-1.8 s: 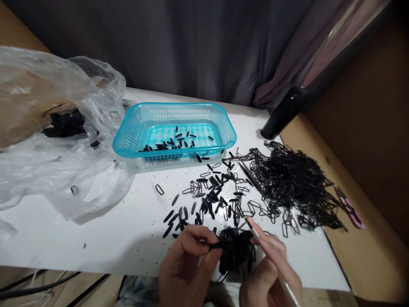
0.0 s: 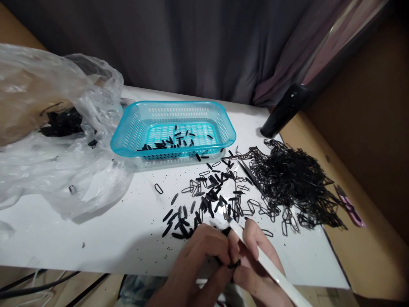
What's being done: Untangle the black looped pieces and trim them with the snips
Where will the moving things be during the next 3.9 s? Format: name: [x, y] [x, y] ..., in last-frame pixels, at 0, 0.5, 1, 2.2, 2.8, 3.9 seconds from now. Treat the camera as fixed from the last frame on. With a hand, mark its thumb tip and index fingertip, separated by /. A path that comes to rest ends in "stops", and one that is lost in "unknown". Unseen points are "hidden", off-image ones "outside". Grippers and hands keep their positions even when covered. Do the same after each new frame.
white craft knife: [265, 260] [265, 263] [269, 261] [280, 252] [279, 254] [261, 259]
left hand: [231, 269]/[231, 275] [237, 289]/[234, 290] [224, 267]/[222, 273] [205, 224]/[224, 217] [228, 239]/[235, 244] [221, 241]/[222, 256]
right hand: [241, 276]/[252, 260] [248, 292]/[257, 274] [247, 288]/[266, 274] [248, 230]/[265, 242] [247, 233]/[264, 246] [234, 262]/[241, 268]

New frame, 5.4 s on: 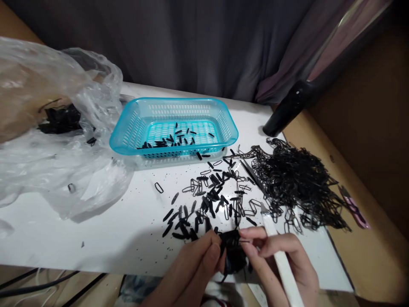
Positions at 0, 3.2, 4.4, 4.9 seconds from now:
white craft knife: [280, 258] [246, 269] [246, 268] [239, 271]
tangled bunch of black looped pieces: [233, 252] [222, 249] [220, 250] [214, 251]
right hand: [247, 244]/[260, 260] [235, 248]/[231, 235] [231, 241]/[226, 231] [226, 243]/[219, 236]

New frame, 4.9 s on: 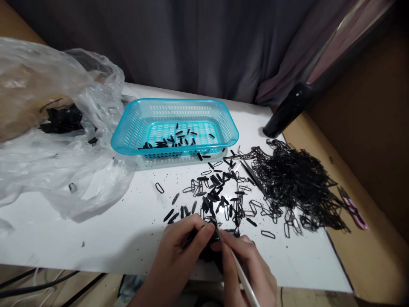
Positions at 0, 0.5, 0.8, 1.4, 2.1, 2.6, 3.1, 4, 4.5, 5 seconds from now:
white craft knife: [240, 271] [275, 268] [251, 258] [257, 253] [254, 262] [248, 270] [259, 262] [255, 262] [257, 258] [256, 252]
tangled bunch of black looped pieces: [215, 251] [221, 252] [219, 260] [216, 257] [219, 253] [219, 254] [220, 254] [221, 254] [221, 254] [221, 250]
left hand: [211, 223]/[205, 250] [212, 224]/[204, 250] [225, 235]/[221, 251] [217, 231]/[205, 256] [216, 225]/[210, 251] [213, 229]/[214, 244] [223, 241]/[219, 267] [219, 241]/[216, 265] [217, 244]/[216, 263] [221, 239]/[219, 266]
right hand: [226, 243]/[220, 236] [242, 246]/[236, 245] [221, 246]/[229, 254] [222, 253]/[246, 250] [226, 253]/[232, 265] [223, 249]/[220, 265] [231, 249]/[246, 265] [226, 258]/[240, 259] [228, 255]/[243, 262] [233, 241]/[238, 239]

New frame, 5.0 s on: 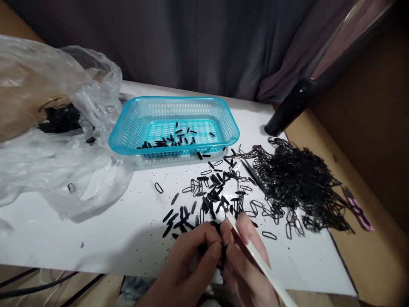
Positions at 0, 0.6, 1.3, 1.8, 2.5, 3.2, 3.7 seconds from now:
white craft knife: [257, 256] [255, 253] [275, 255] [270, 259] [253, 259] [270, 259] [269, 258]
tangled bunch of black looped pieces: [220, 254] [217, 253] [222, 265] stops
small black looped piece: hidden [229, 245] [243, 231] [233, 229] [223, 230] [238, 237] [232, 250]
left hand: [221, 242]/[219, 269] [224, 247]/[218, 269] [215, 244]/[218, 269] [219, 239]/[229, 242] [214, 246]/[222, 246] [212, 238]/[221, 236] [217, 249]/[231, 252]
right hand: [233, 245]/[238, 241] [237, 231]/[232, 221] [247, 222]/[254, 213] [237, 226]/[251, 238] [228, 235]/[244, 251] [244, 244]/[255, 252] [242, 246]/[250, 252]

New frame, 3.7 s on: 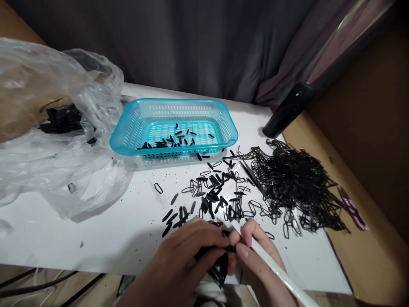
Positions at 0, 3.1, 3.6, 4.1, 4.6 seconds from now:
white craft knife: [267, 258] [208, 220] stops
pink-handled snips: [351, 210] [347, 203] [347, 207] [360, 217] [220, 227]
small black looped piece: [230, 248] hidden hidden [176, 218] [177, 217]
right hand: [240, 244]/[248, 251] [366, 192]/[364, 189] [350, 207]/[350, 206] [369, 225]/[350, 213] [211, 232]/[206, 210]

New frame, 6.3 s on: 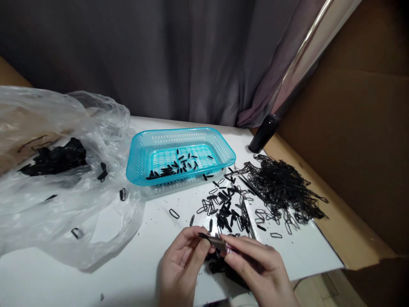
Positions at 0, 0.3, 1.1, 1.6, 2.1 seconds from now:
left hand: [207, 236]/[204, 235] [206, 238]/[203, 236] [211, 240]/[208, 238] [213, 243]/[207, 239] [211, 245]/[208, 241]

